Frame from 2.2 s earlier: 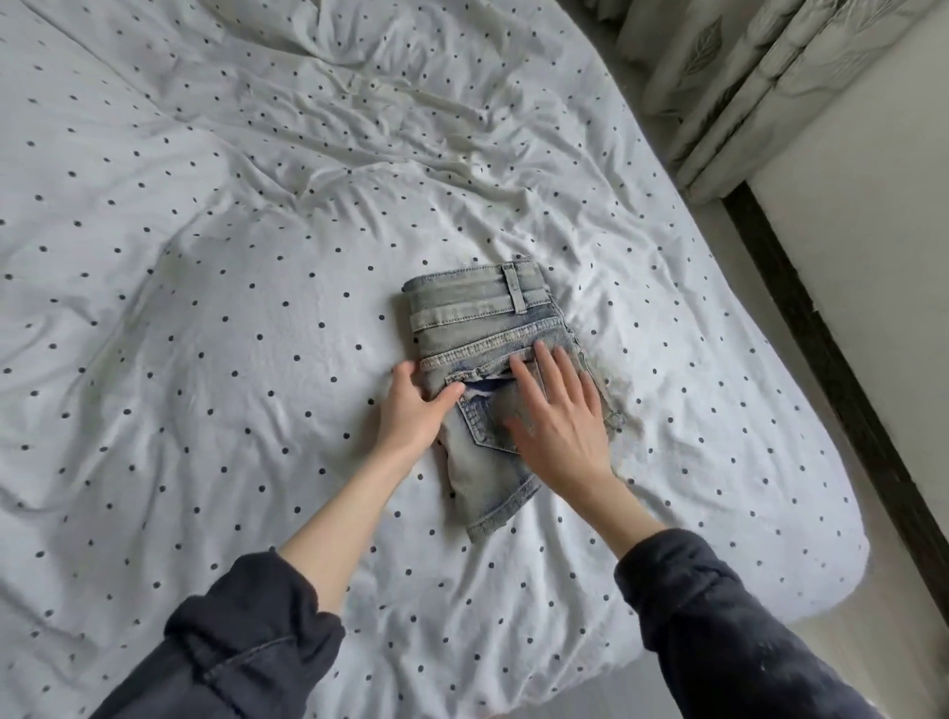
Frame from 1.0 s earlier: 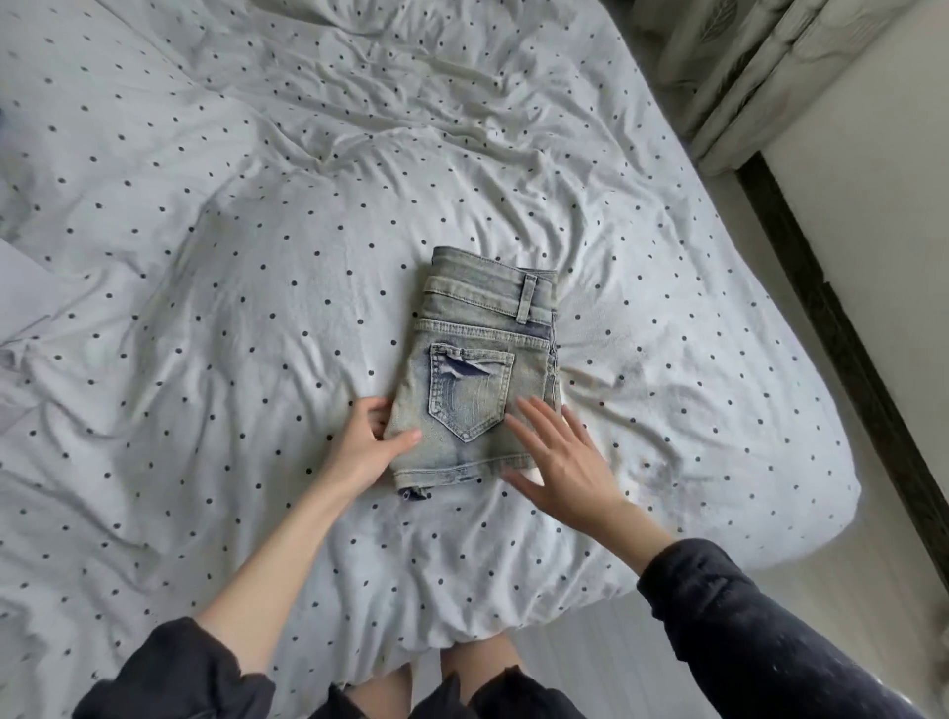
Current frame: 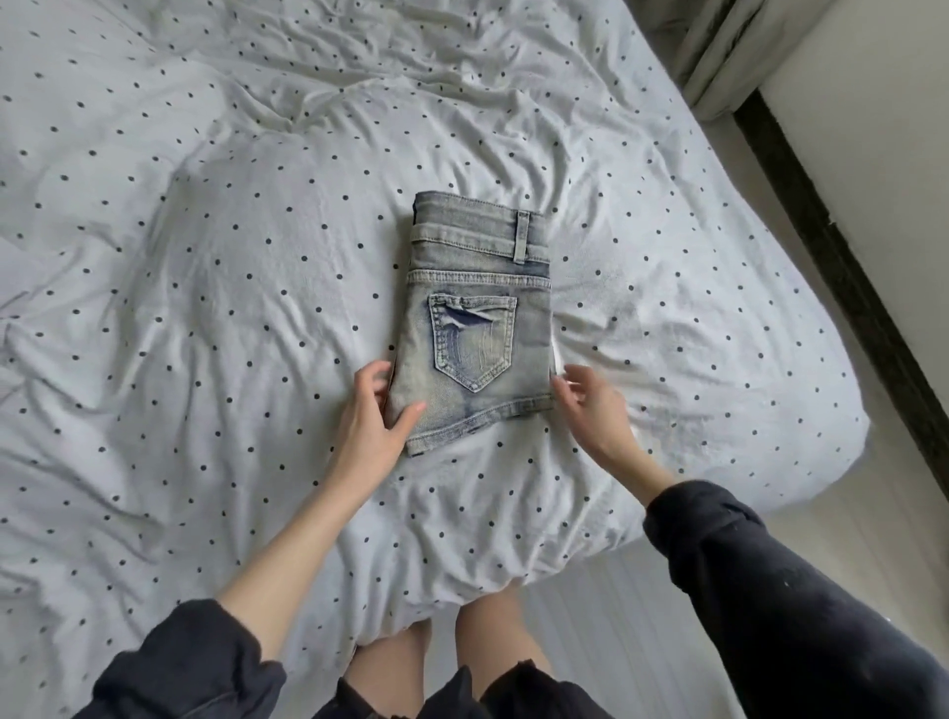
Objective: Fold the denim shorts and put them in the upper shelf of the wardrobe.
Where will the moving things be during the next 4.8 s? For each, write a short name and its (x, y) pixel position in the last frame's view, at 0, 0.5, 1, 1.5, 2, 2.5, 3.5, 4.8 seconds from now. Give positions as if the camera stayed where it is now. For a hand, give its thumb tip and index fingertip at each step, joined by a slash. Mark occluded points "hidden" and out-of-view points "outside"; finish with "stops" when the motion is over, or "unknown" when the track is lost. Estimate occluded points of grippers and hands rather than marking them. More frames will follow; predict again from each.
faded denim shorts: (474, 319) (477, 321) (474, 250) (465, 270) (469, 305) (466, 298) (460, 240) hidden
left hand: (418, 402)/(388, 368) (367, 379)/(430, 348) (401, 263)/(387, 296) (387, 331)/(396, 343) (364, 374)/(427, 330) (355, 376)/(405, 310) (403, 234)/(393, 243) outside
right hand: (554, 379)/(560, 372) (552, 367)/(559, 380) (567, 291)/(562, 289) (559, 322)/(539, 270) (588, 350)/(533, 315) (563, 364)/(530, 315) (521, 235)/(545, 233) unknown

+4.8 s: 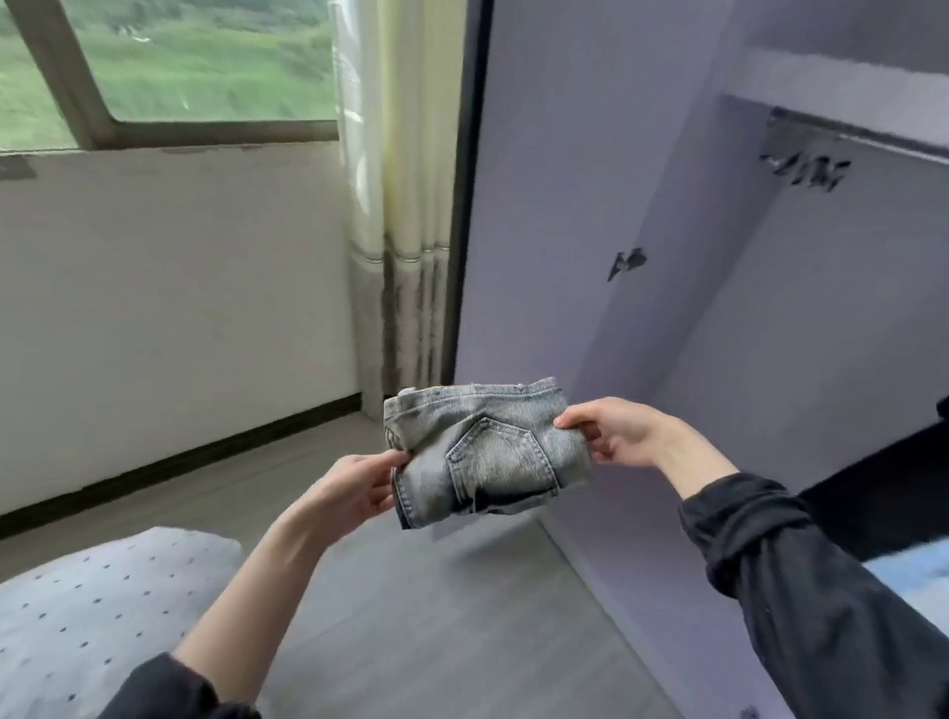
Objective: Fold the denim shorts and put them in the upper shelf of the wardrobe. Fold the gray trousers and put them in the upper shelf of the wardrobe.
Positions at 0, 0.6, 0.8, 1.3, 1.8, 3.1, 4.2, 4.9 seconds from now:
faded denim shorts: (482, 452) (912, 123) outside outside outside outside hidden hidden
left hand: (409, 458)/(410, 466) (804, 114)/(795, 130) outside outside outside outside unknown
right hand: (550, 430)/(558, 424) outside outside outside outside outside unknown

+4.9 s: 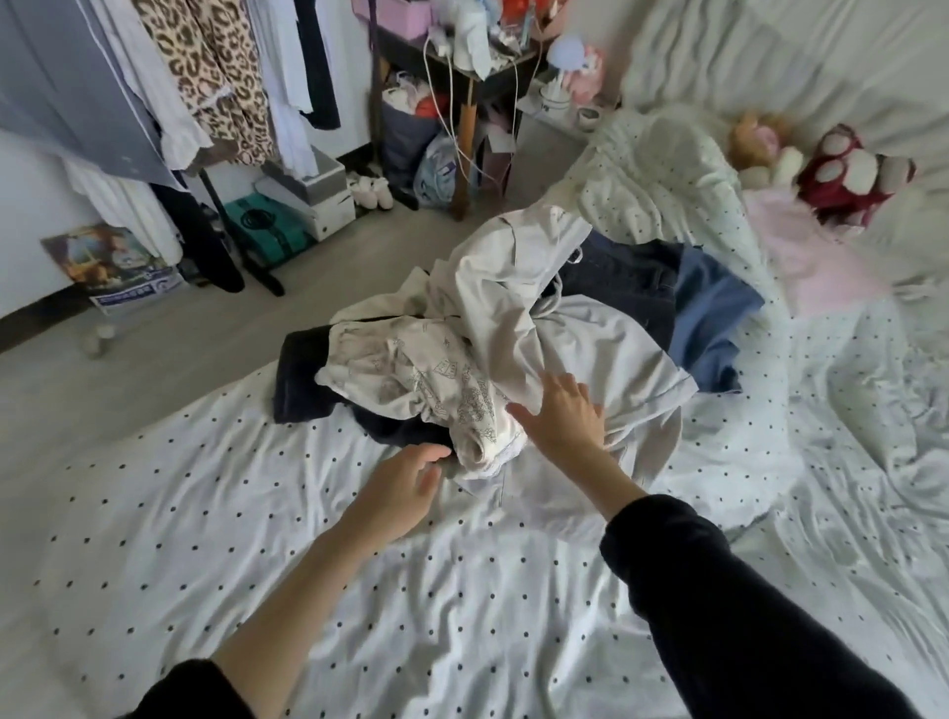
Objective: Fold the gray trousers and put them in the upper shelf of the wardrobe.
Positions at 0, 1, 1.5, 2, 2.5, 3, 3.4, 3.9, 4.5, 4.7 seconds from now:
light gray drawstring trousers: (564, 341) (772, 555) outside outside outside outside outside outside outside outside
left hand: (439, 461)/(449, 440) (934, 712)/(930, 713) outside outside outside/(766, 713) outside/(703, 636) outside/(638, 646) outside/(661, 706) (683, 680)/(680, 654) (758, 580)/(756, 556)
right hand: (510, 403)/(537, 369) outside outside outside outside outside outside outside outside/(935, 670) outside

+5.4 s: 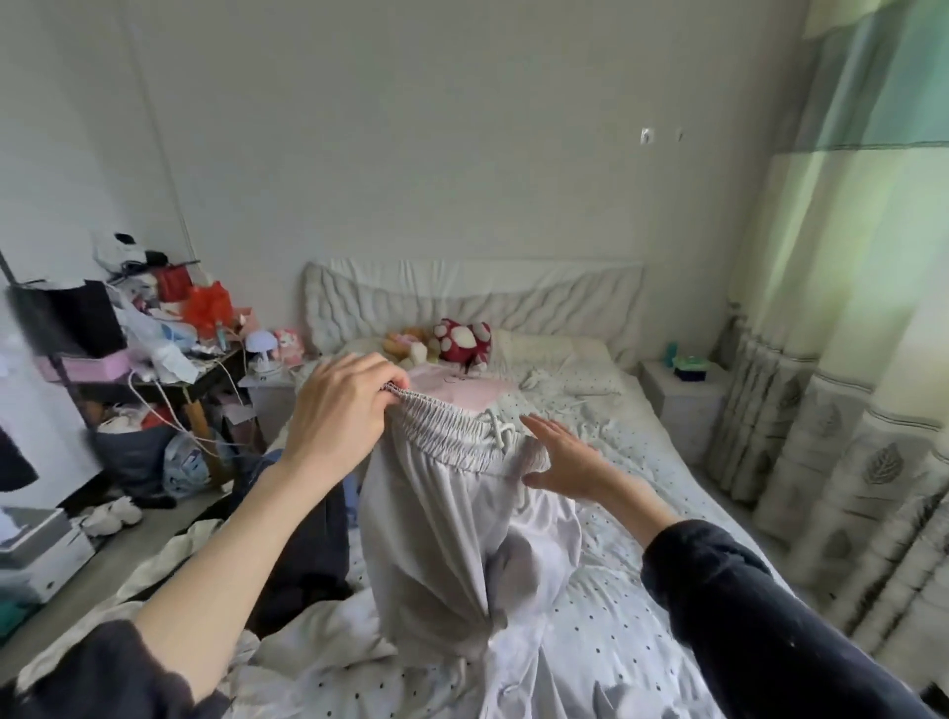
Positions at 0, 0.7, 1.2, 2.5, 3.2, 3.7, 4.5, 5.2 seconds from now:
light gray drawstring trousers: (460, 541) (543, 372) outside (711, 531) (637, 602) (638, 658) outside outside
left hand: (385, 398)/(400, 389) (442, 175)/(445, 165) outside (625, 370)/(624, 365) (624, 555)/(611, 534) outside/(690, 715) outside outside
right hand: (518, 477)/(518, 409) (656, 182)/(657, 174) outside (826, 437)/(788, 432) (697, 556)/(693, 542) outside outside outside

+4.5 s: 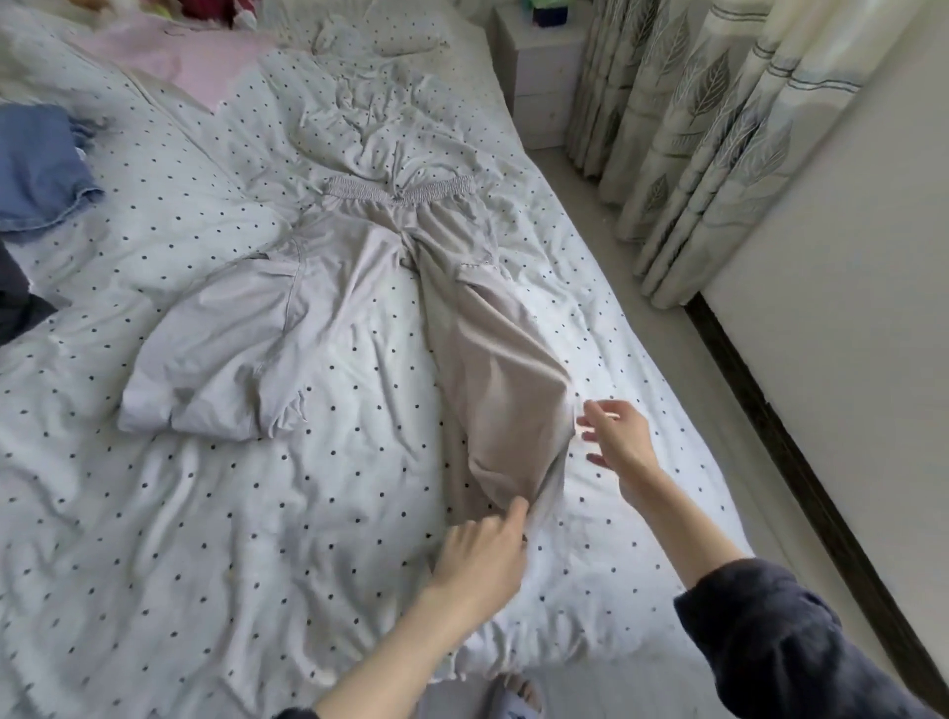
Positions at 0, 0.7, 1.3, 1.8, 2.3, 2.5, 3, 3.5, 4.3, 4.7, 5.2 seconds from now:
light gray drawstring trousers: (408, 319) (455, 359) (463, 393) (429, 402) (423, 396) (418, 397) (419, 410) (420, 403) (353, 333) (332, 325) (295, 377)
left hand: (518, 527)/(520, 493) (488, 515)/(468, 484) (455, 552)/(447, 580) (333, 556)/(322, 593) (342, 553)/(353, 576) (356, 554)/(368, 580) (376, 664)/(353, 696) (393, 709)/(413, 693) (140, 473)/(121, 439) (138, 416)/(132, 418) (73, 429)/(53, 449)
right hand: (587, 404)/(582, 409) (625, 515)/(645, 539) (619, 592)/(653, 602) (560, 592)/(559, 598) (571, 599)/(603, 598) (569, 605)/(598, 605) (607, 632)/(641, 648) (626, 657)/(630, 645) (293, 447)/(313, 432) (295, 421)/(298, 419) (296, 399)/(287, 425)

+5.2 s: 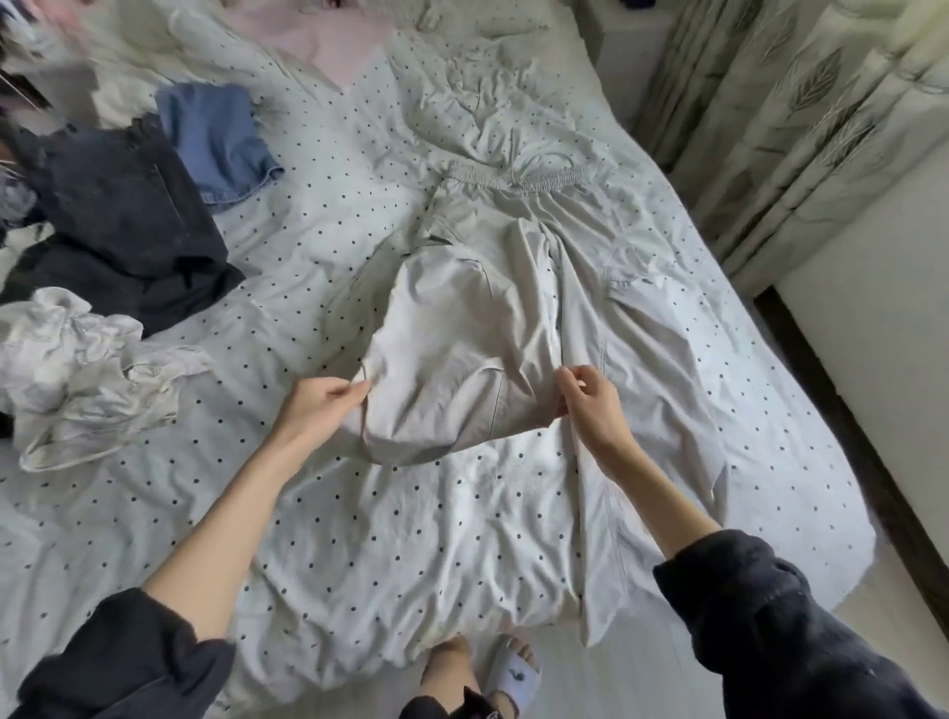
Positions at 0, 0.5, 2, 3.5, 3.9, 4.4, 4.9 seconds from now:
light gray drawstring trousers: (541, 348) (552, 412) (555, 464) (634, 434) (625, 437) (625, 398) (600, 352)
left hand: (369, 382)/(357, 398) (380, 557)/(376, 554) (494, 646)/(482, 667) (632, 534)/(629, 505) (643, 544)/(639, 505) (606, 495)/(605, 482) (557, 388)/(555, 352)
right hand: (558, 367)/(555, 387) (562, 503)/(579, 522) (573, 642)/(559, 645) (748, 571)/(753, 588) (771, 612)/(778, 631) (727, 473)/(717, 483) (599, 333)/(596, 339)

